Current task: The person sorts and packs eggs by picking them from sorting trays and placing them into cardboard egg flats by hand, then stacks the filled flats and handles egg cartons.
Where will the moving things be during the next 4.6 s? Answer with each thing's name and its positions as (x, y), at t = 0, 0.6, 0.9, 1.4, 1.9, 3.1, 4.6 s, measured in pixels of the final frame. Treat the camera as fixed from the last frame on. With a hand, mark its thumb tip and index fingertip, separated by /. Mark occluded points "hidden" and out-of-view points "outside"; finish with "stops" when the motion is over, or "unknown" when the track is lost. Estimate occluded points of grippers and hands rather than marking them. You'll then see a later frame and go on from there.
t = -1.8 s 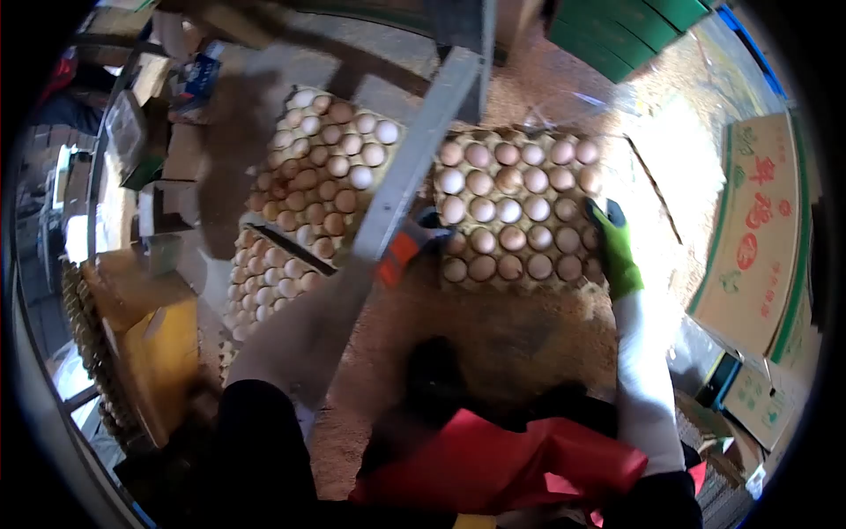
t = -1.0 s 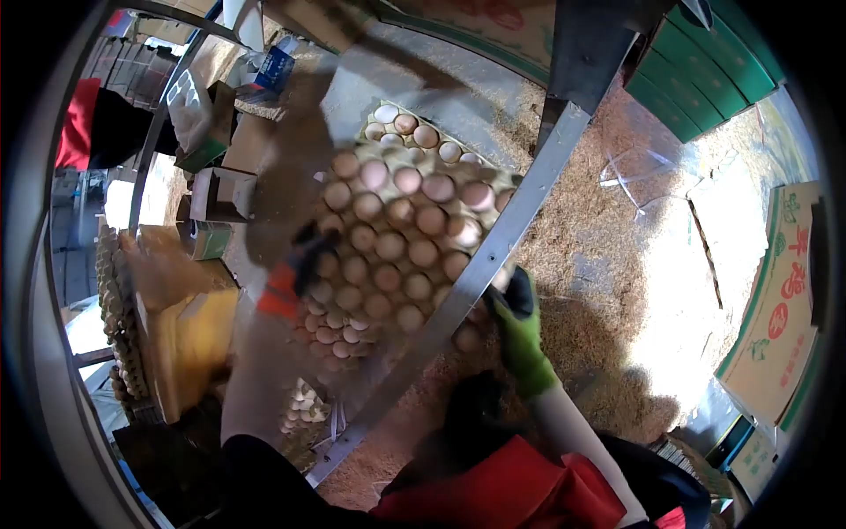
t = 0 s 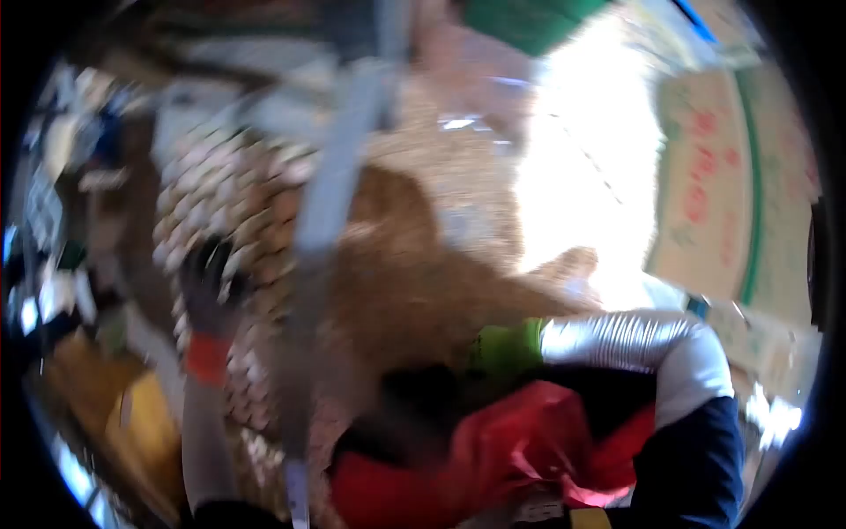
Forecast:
empty cardboard egg flat: (604, 148) (604, 148) (634, 153) (625, 138) (458, 228) (202, 210) hidden
left hand: (235, 272)/(228, 240) (226, 340)/(211, 312) (232, 358)/(217, 337) (205, 448)/(194, 441) (242, 488)/(236, 486) (258, 498)/(245, 493) unknown
right hand: (475, 373)/(466, 370) (629, 171)/(626, 184) (626, 179)/(626, 192) (658, 213)/(652, 200) (568, 222)/(559, 190) (363, 148)/(368, 144) unknown

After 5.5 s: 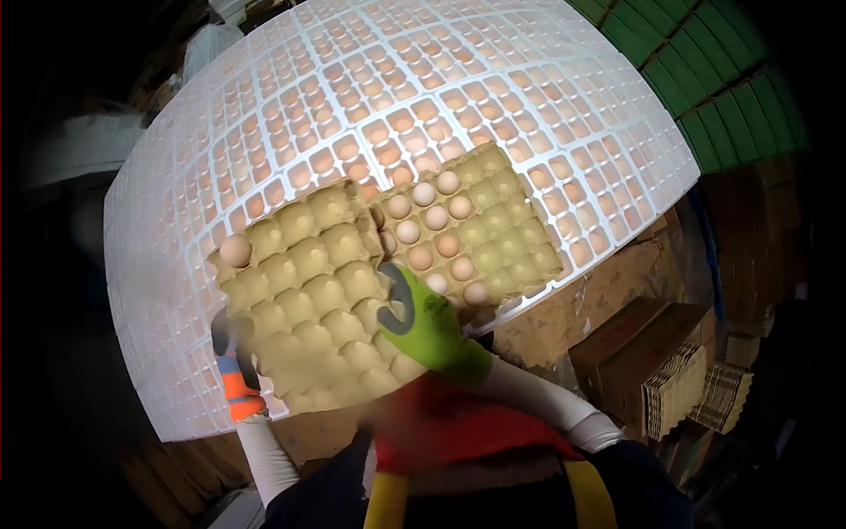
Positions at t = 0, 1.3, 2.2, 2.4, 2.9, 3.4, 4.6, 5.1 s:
empty cardboard egg flat with torn edge: (315, 299) (493, 454) (410, 394) (406, 396) (399, 386) (402, 382) (415, 380) (409, 386)
single brown egg: (235, 250) hidden (321, 321) (311, 305) (330, 304) (331, 306) (331, 306) hidden
left hand: (236, 324)/(228, 306) (507, 416)/(526, 404) (320, 318)/(313, 320) (313, 305)/(300, 302) (331, 304)/(328, 301) (321, 297)/(317, 293) (338, 322)/(343, 311) (347, 307)/(349, 302)
right hand: (383, 310)/(387, 268) (501, 481)/(509, 476) (407, 411)/(415, 411) (406, 412)/(413, 415) (402, 401)/(412, 400) (402, 398)/(411, 397) (400, 398)/(408, 397) (401, 403)/(410, 404)

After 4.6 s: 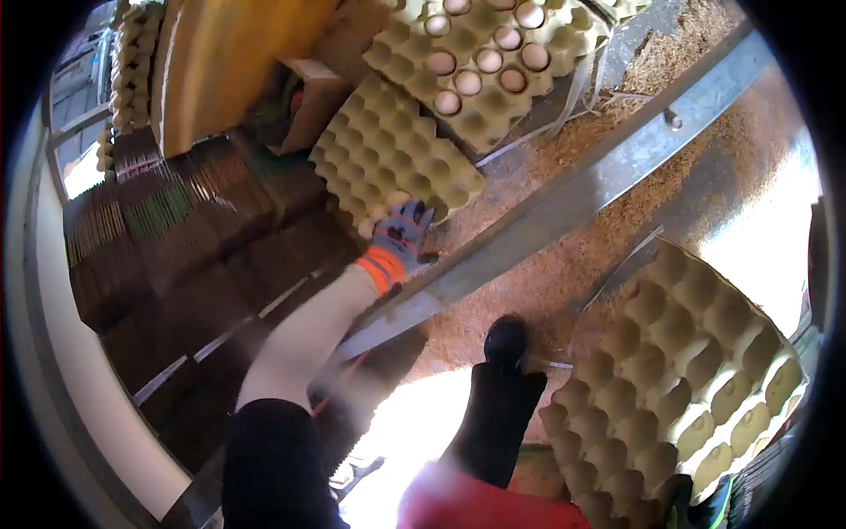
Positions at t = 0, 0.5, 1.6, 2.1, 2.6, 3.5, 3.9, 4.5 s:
empty cardboard egg flat with torn edge: (674, 390) (659, 411) hidden hidden hidden hidden hidden hidden
left hand: (427, 239)/(429, 204) (435, 191)/(438, 175) unknown
right hand: (632, 461)/(654, 454) (633, 480)/(654, 475) unknown

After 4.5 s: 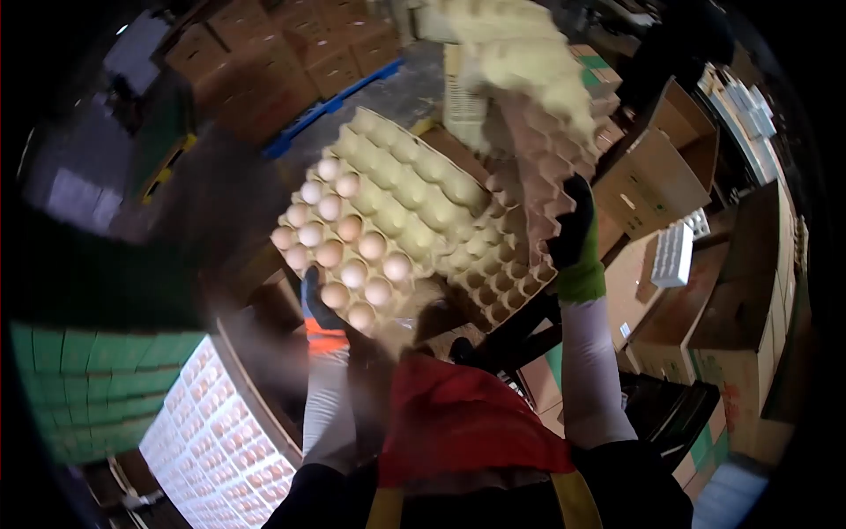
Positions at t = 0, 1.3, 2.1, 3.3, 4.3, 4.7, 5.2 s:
half-filled cardboard egg flat: (377, 225) (409, 159) stops
short stack of empty egg flats: (496, 262) (494, 257) (482, 254) (493, 32) (492, 39) stops
left hand: (311, 271)/(323, 253) (432, 211)/(431, 201) (424, 226)/(424, 231) (438, 21)/(451, 28) (441, 34)/(441, 54) (400, 27)/(403, 45) (408, 15)/(415, 17)
right hand: (556, 208)/(559, 181) (423, 287)/(430, 289) (500, 310)/(513, 316) (546, 19)/(552, 35) (537, 171)/(538, 180) (552, 186)/(553, 190) (484, 57)/(506, 62)

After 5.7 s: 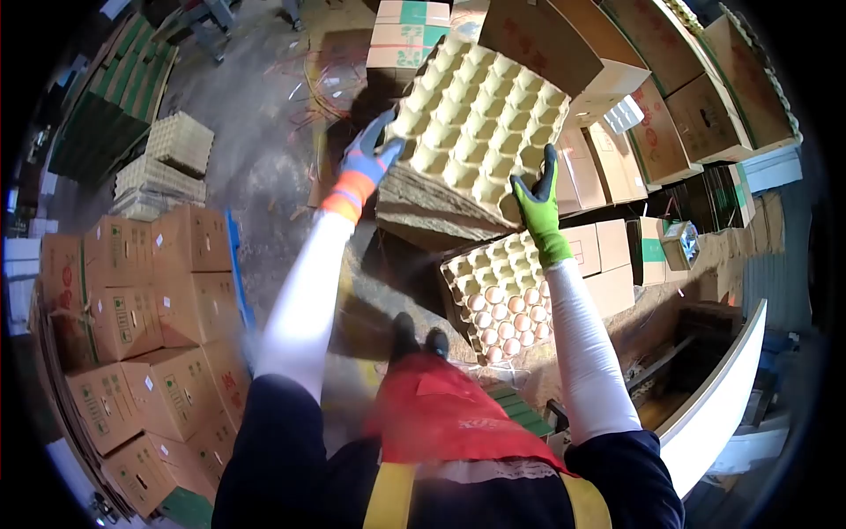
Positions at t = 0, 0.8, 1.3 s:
short stack of empty egg flats: (476, 130) (460, 139) (476, 145)
tall stack of empty egg flats: (436, 214) (414, 225) (406, 197)
left hand: (403, 143)/(389, 114) (372, 98)/(375, 80) (440, 85)/(435, 90)
right hand: (510, 179)/(546, 146) (527, 170)/(537, 119) (500, 199)/(535, 213)

